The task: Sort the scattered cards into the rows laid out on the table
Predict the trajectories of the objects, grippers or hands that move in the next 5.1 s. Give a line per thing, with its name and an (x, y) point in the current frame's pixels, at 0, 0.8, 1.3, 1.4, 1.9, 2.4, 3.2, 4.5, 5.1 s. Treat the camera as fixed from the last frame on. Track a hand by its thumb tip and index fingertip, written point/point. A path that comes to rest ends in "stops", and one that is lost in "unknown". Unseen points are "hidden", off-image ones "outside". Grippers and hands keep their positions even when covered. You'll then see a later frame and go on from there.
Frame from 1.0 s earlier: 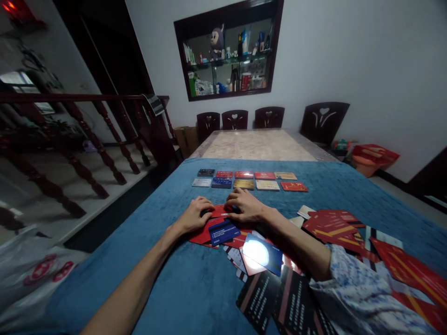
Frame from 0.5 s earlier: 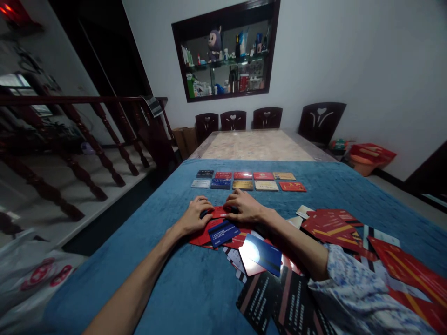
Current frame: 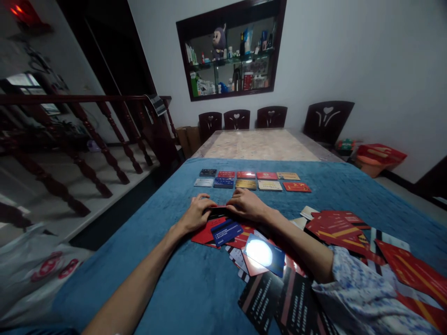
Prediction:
red card with gold emblem: (219, 208) (220, 202) (220, 201) (220, 201) (222, 197) (221, 197) (224, 198) (258, 191) (265, 178)
left hand: (210, 210)/(218, 209) (209, 206)/(216, 197) (208, 205)/(215, 197) (208, 205)/(216, 196) (211, 203)/(217, 191) (214, 206)/(218, 190) (217, 206)/(220, 192) (247, 199)/(252, 190) (255, 185)/(259, 178)
right hand: (227, 207)/(228, 209) (232, 200)/(224, 196) (232, 203)/(225, 196) (232, 204)/(225, 195) (233, 203)/(224, 189) (232, 203)/(227, 188) (234, 202)/(231, 193) (268, 199)/(269, 192) (274, 186)/(274, 180)

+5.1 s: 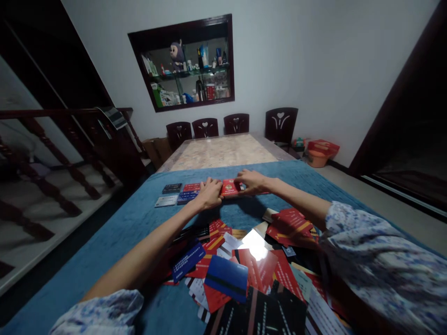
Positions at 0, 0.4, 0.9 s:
red card with gold emblem: (230, 188) (232, 181) (233, 180)
left hand: (220, 198)/(224, 189) (224, 189)/(226, 184) (224, 186)/(227, 183)
right hand: (239, 195)/(238, 188) (241, 186)/(240, 181) (243, 184)/(240, 180)

